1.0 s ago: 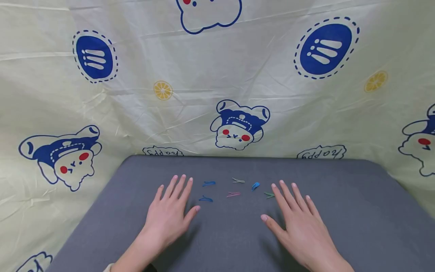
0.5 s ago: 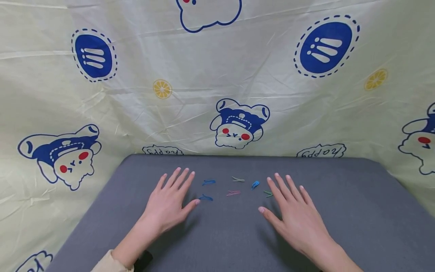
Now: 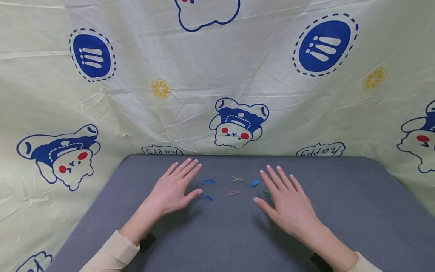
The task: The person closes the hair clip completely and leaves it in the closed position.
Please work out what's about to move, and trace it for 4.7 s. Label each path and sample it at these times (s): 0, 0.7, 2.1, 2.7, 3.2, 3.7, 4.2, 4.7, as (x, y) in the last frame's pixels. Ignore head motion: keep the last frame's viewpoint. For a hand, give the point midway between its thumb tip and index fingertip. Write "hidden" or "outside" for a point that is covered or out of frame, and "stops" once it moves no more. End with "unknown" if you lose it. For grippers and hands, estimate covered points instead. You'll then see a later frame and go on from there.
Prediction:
white snap hair clip: (237, 179) (237, 179) (237, 179) (237, 179) (236, 179) (237, 178) (236, 174) (239, 168)
left hand: (209, 177) (220, 172) (231, 173) (236, 176) (237, 176) (237, 176) (237, 172) (236, 166)
right hand: (264, 185) (257, 177) (249, 172) (247, 177) (246, 178) (246, 178) (247, 175) (248, 169)

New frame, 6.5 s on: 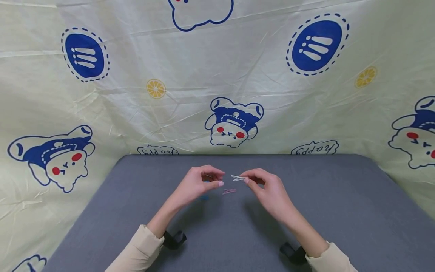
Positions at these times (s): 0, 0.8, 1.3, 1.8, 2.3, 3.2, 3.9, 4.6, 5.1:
white snap hair clip: (239, 178) (238, 192) (238, 195) (234, 199) (234, 202) (231, 205) (230, 206) (230, 201) (230, 201)
left hand: (232, 179) (234, 193) (239, 196) (240, 200) (238, 202) (235, 206) (234, 207) (234, 202) (232, 202)
right hand: (249, 178) (249, 191) (248, 194) (245, 196) (244, 198) (241, 204) (240, 205) (241, 200) (241, 200)

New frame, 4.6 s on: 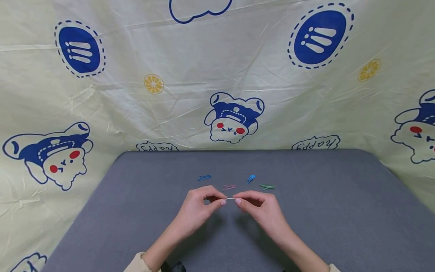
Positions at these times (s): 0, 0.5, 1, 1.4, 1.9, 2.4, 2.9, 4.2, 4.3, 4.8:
white snap hair clip: (230, 199) (231, 199) (229, 199) (220, 202) (213, 203) (209, 205) (209, 207) stops
left hand: (234, 200) (233, 200) (231, 199) (222, 202) (216, 204) (212, 205) (212, 206) (222, 200) (225, 200) (241, 195)
right hand: (242, 197) (241, 197) (239, 200) (231, 204) (225, 204) (222, 205) (222, 208) (234, 204) (237, 204) (254, 199)

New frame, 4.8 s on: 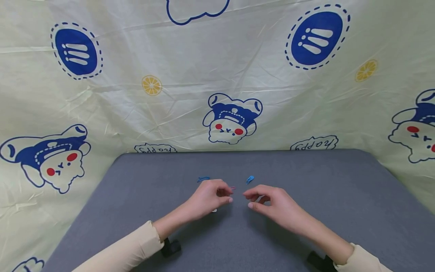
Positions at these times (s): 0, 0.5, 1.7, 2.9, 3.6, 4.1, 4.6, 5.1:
green snap hair clip: (265, 188) (265, 188) (266, 188) (263, 184) (257, 179) (252, 179) (252, 184) (250, 191)
left hand: (240, 196) (256, 193) (260, 189) (256, 185) (247, 180) (241, 179) (237, 183) (238, 192)
right hand: (252, 200) (271, 191) (277, 185) (275, 185) (268, 180) (263, 180) (262, 183) (262, 190)

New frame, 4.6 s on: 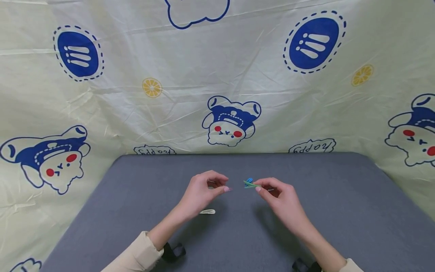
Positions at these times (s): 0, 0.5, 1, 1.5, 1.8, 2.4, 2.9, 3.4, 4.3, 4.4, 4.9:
green snap hair clip: (251, 185) (249, 193) (246, 198) (241, 203) (239, 204) (239, 207) (240, 209) (239, 208) (236, 202) stops
left hand: (236, 184) (236, 194) (239, 197) (246, 204) (245, 205) (244, 208) (244, 210) (244, 210) (240, 204) (239, 204) (236, 203)
right hand: (261, 185) (260, 192) (256, 197) (252, 202) (250, 203) (249, 205) (248, 207) (248, 207) (248, 203) (248, 203) (245, 202)

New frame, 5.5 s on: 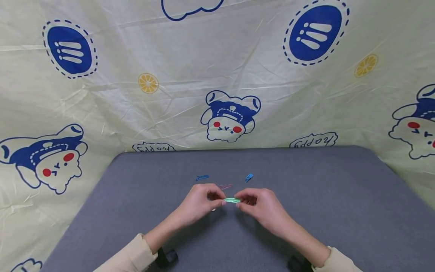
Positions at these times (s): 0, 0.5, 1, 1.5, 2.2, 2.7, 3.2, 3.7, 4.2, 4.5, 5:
left hand: (234, 200) (232, 203) (232, 205) (232, 207) (232, 207) (231, 208) (226, 199) (223, 189) (235, 180) (240, 175) (245, 177)
right hand: (242, 202) (241, 203) (240, 205) (240, 206) (241, 207) (241, 207) (243, 208) (249, 201) (255, 185) (259, 177) (259, 172)

